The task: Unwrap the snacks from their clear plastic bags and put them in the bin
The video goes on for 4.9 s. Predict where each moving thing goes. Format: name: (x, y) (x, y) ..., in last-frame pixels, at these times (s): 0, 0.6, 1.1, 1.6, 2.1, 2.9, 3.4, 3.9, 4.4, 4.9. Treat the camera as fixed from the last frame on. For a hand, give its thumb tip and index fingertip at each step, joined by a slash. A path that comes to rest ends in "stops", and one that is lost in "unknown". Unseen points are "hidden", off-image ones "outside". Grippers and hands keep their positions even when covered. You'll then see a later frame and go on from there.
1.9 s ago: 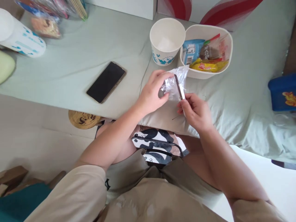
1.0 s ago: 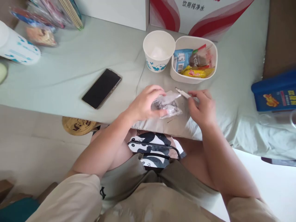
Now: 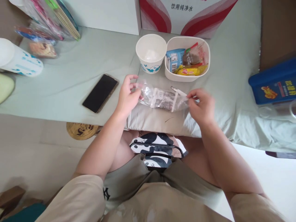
dark snack packet with white label: (164, 99) (165, 100) (161, 107) (159, 115) (176, 104) (175, 54) (172, 56) (176, 60) stops
clear plastic wrap: (160, 98) (158, 101) (149, 92) (140, 96) (146, 101) (142, 101) (138, 104) (138, 105) (147, 106) (158, 108)
left hand: (142, 89)/(140, 79) (152, 91)/(149, 95) (135, 71)/(142, 84) (111, 69)/(117, 82) (116, 71)/(116, 79) (118, 70)/(115, 82) (117, 68)/(116, 80) (124, 73)/(120, 82) (134, 71)/(130, 81) (142, 80)/(136, 78)
right hand: (190, 100)/(185, 99) (162, 120)/(158, 121) (164, 110)/(153, 98) (157, 120)/(153, 110) (181, 105)/(178, 101) (180, 50)/(182, 48) (171, 58)/(175, 55) (160, 100)/(161, 99) (163, 126)/(161, 127) (162, 132)/(159, 129)

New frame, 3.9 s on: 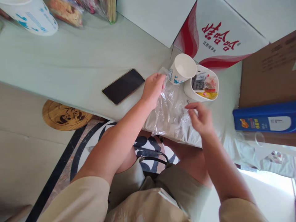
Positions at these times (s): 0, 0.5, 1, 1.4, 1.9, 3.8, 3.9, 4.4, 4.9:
clear plastic wrap: (169, 108) (171, 111) (176, 115) (177, 115) (187, 120) (188, 113) (187, 113) (176, 112) (176, 115)
left hand: (165, 76)/(162, 83) (169, 77)/(164, 84) (177, 87)/(173, 85) (167, 133)/(167, 136) (163, 126)/(162, 127) (174, 98)/(167, 100) (167, 98)/(162, 100) (156, 98)/(153, 101) (159, 104)/(163, 97)
right hand: (189, 108)/(187, 108) (182, 131)/(177, 132) (177, 137)/(172, 133) (176, 138)/(172, 128) (206, 138)/(202, 136) unknown

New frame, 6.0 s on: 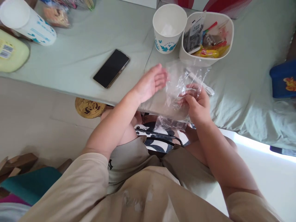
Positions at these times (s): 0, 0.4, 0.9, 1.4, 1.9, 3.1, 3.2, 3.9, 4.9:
clear plastic wrap: (180, 93) (171, 92) (177, 84) (177, 84) (174, 97) (170, 86) (169, 88) (170, 94) (174, 82)
left hand: (165, 64)/(167, 71) (171, 69)/(169, 78) (170, 68)/(170, 73) (173, 82)/(172, 78) (174, 80)/(168, 83) (163, 62)/(161, 72) (167, 69)/(162, 75) (168, 82)/(163, 72) (169, 86)/(167, 81)
right hand: (182, 96)/(184, 89) (180, 92)/(182, 88) (182, 91)/(184, 95) (182, 95)/(183, 92) (181, 97)/(186, 86) (195, 91)/(204, 77) (192, 92)/(212, 73) (193, 92)/(192, 80) unknown

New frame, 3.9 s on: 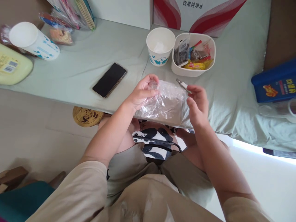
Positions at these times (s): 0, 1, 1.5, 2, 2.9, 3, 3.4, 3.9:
clear plastic wrap: (164, 102) (167, 91) (166, 92) (164, 88) (174, 92) (177, 91) (172, 98) (183, 87)
left hand: (161, 92)/(157, 83) (163, 95)/(161, 90) (161, 95)/(158, 90) (160, 93)/(158, 89) (162, 92)/(164, 86) (163, 90)/(164, 85) (162, 90)/(159, 89) (157, 83)/(155, 81)

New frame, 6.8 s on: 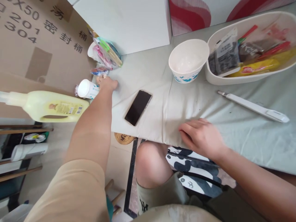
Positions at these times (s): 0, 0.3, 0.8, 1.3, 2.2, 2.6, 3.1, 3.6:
white utility knife: (252, 106) (252, 106) (251, 105) (244, 102) (225, 109) (257, 106) (268, 108) (271, 109)
orange pastry snack packet: hidden (105, 74) (196, 101) (206, 97) (204, 99) (193, 94) (212, 104) (206, 108)
clear plastic wrap: hidden (105, 74) (197, 99) (210, 97) (207, 98) (195, 94) (213, 104) (203, 105)
right hand: (183, 131)/(183, 136) (190, 134)/(187, 137) (242, 112)/(235, 107) (248, 107)/(241, 102) (231, 113)/(219, 110) (257, 110)/(242, 105) (241, 109)/(230, 101) (221, 114)/(214, 97)

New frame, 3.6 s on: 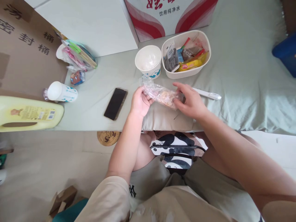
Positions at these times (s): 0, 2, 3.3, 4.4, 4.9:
orange pastry snack packet: (163, 96) (160, 102) (170, 100) (183, 25) (177, 41)
clear plastic wrap: (160, 94) (156, 99) (144, 104) (145, 107) (152, 106)
left hand: (145, 83)/(146, 87) (156, 92)/(146, 96) (119, 91)/(117, 95) (120, 89)/(118, 91) (126, 87)/(124, 90)
right hand: (175, 100)/(170, 89) (169, 108)/(159, 107) (170, 94)/(165, 90) (183, 36)/(179, 23) (183, 99)/(176, 92)

